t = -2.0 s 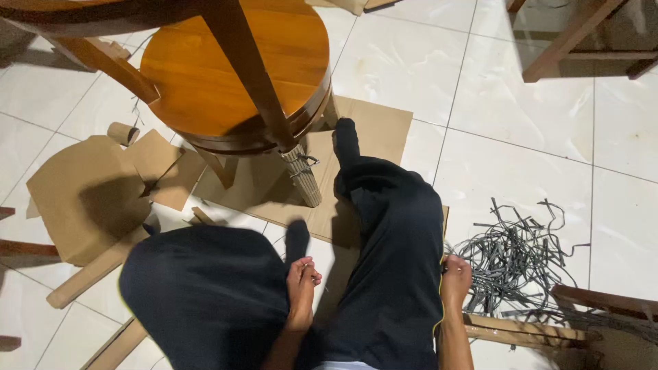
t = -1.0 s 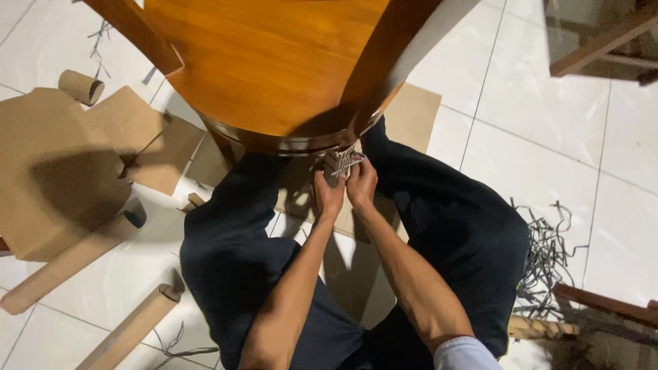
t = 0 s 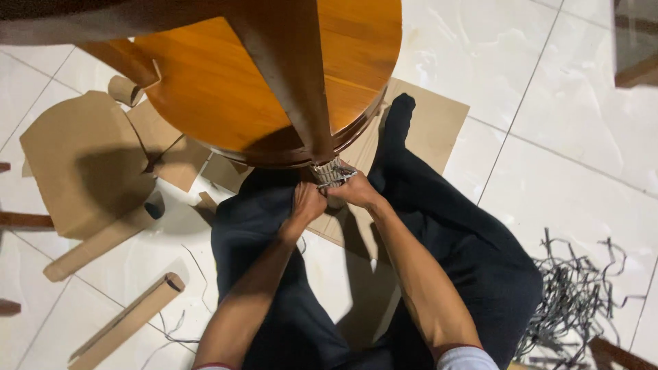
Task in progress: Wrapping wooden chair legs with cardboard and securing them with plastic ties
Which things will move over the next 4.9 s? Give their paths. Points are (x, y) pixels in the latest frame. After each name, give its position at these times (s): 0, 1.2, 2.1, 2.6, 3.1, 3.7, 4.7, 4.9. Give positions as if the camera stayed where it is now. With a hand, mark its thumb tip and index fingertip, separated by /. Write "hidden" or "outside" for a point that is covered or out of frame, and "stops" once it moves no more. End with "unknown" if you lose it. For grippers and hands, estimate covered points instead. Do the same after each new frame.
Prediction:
gray plastic tie: (329, 185) (338, 212) (336, 215) (331, 216) (330, 212) (329, 213) (337, 208) (340, 205)
left hand: (321, 189)/(320, 191) (338, 204)/(340, 204) (338, 200)/(338, 198) (335, 204)/(336, 203) (330, 202)/(333, 202) (326, 202)/(327, 196) (332, 210)/(335, 201) (335, 209)/(337, 202)
right hand: (323, 194)/(327, 170) (345, 210)/(341, 214) (335, 221)/(333, 225) (333, 218)/(330, 226) (331, 216)/(329, 226) (334, 219)/(332, 229) (343, 215)/(344, 223) (347, 207)/(345, 214)

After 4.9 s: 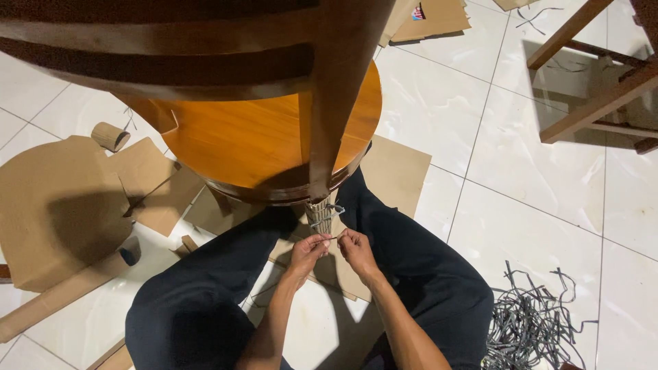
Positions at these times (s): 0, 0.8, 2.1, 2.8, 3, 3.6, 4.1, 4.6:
gray plastic tie: (333, 238) (329, 237) (319, 232) (322, 235) (321, 229) (319, 216) stops
left hand: (328, 244)/(329, 237) (324, 239)/(324, 236) (316, 232)/(316, 236) (316, 241)/(315, 236) (309, 235)/(312, 234) (299, 227)/(303, 227) (315, 227)/(311, 226) (311, 222)/(308, 226)
right hand: (340, 240)/(339, 247) (336, 233)/(333, 241) (321, 227)/(316, 228) (331, 229)/(330, 231) (337, 221)/(335, 224) (340, 213)/(338, 216) stops

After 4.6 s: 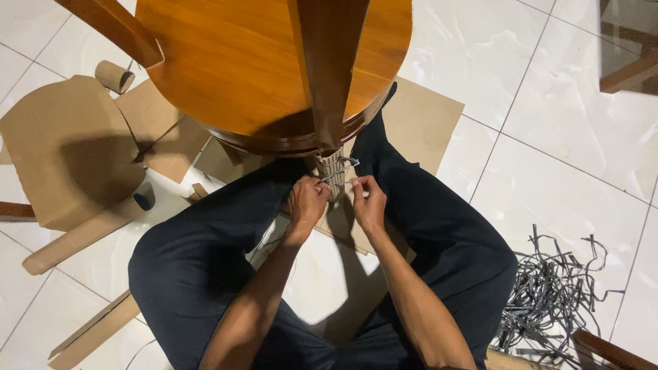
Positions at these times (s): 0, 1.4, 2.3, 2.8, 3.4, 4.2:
gray plastic tie: (337, 184) (331, 195) (332, 193) (329, 199) (323, 190) (329, 182)
left hand: (324, 186)/(322, 189) (328, 183)/(327, 183) (327, 186)/(328, 184) (320, 193)/(320, 192) (304, 184)/(308, 184) (318, 182)/(314, 180)
right hand: (356, 181)/(354, 185) (329, 198)/(327, 201) (333, 194)/(331, 198) (334, 195)/(333, 197) (336, 189)/(331, 191) (351, 182)/(350, 182)

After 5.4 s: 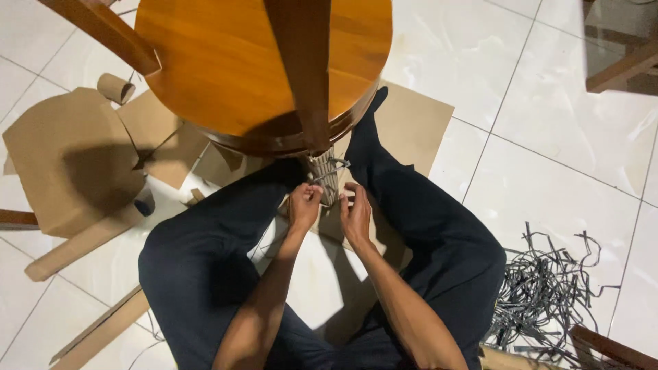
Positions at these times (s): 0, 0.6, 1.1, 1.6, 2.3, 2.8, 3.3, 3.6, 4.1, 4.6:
gray plastic tie: (328, 200) (327, 193) (326, 182) (325, 186) (334, 194) (330, 191) stops
left hand: (320, 188)/(316, 192) (321, 192)/(321, 189) (317, 189)/(316, 189) (319, 193)/(315, 195) (327, 186)/(326, 186) stops
right hand: (344, 195)/(346, 185) (328, 196)/(332, 191) (336, 188)/(333, 193) (335, 191)/(332, 195) (329, 197)/(325, 200) (331, 192)/(332, 190) (334, 197)/(336, 199) (335, 198)/(335, 198) (329, 193)/(330, 198) (329, 190)/(331, 191)

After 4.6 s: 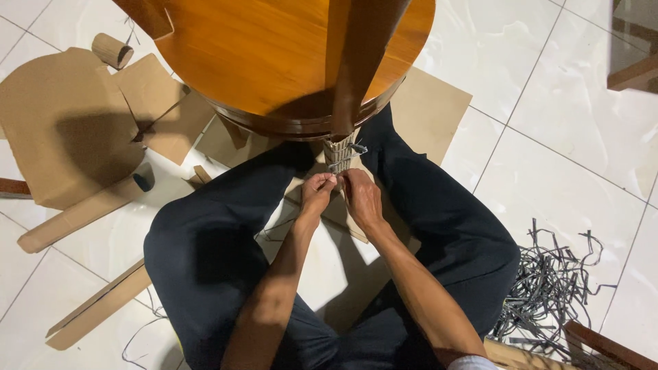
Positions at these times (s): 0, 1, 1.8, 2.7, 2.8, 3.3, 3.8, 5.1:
left hand: (335, 179)/(333, 176) (334, 182)/(333, 180) (333, 182)/(332, 180) (335, 180)/(332, 175) (336, 180)/(332, 175) (325, 180)/(323, 179) (326, 183)/(322, 179) (319, 192)/(323, 190)
right hand: (341, 178)/(343, 179) (340, 178)/(340, 179) (338, 183)/(335, 180) (343, 175)/(338, 181) (339, 175)/(337, 182) (347, 171)/(344, 179) (361, 180)/(359, 181) (363, 218)/(360, 211)

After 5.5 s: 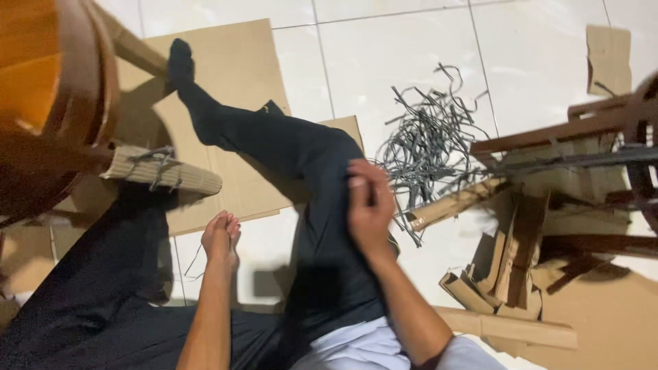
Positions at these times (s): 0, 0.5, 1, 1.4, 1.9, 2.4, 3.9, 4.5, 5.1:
gray plastic tie: hidden hidden (442, 173) (419, 134) (478, 104) (248, 122) (228, 106) (201, 128) (200, 127)
left hand: (225, 215)/(222, 212) (248, 219)/(247, 216) (250, 215)/(249, 210) (245, 217)/(245, 211) (236, 221)/(235, 215) (174, 197)/(173, 197) (150, 193)/(155, 188) (153, 210)/(157, 206) (163, 202)/(168, 201)
right hand: (357, 176)/(349, 170) (421, 155)/(422, 148) (445, 175)/(448, 167) (418, 133)/(452, 104) (456, 119)/(461, 117) (219, 128)/(224, 137) (239, 153)/(236, 152) (235, 186)/(227, 182) (239, 171)/(238, 175)

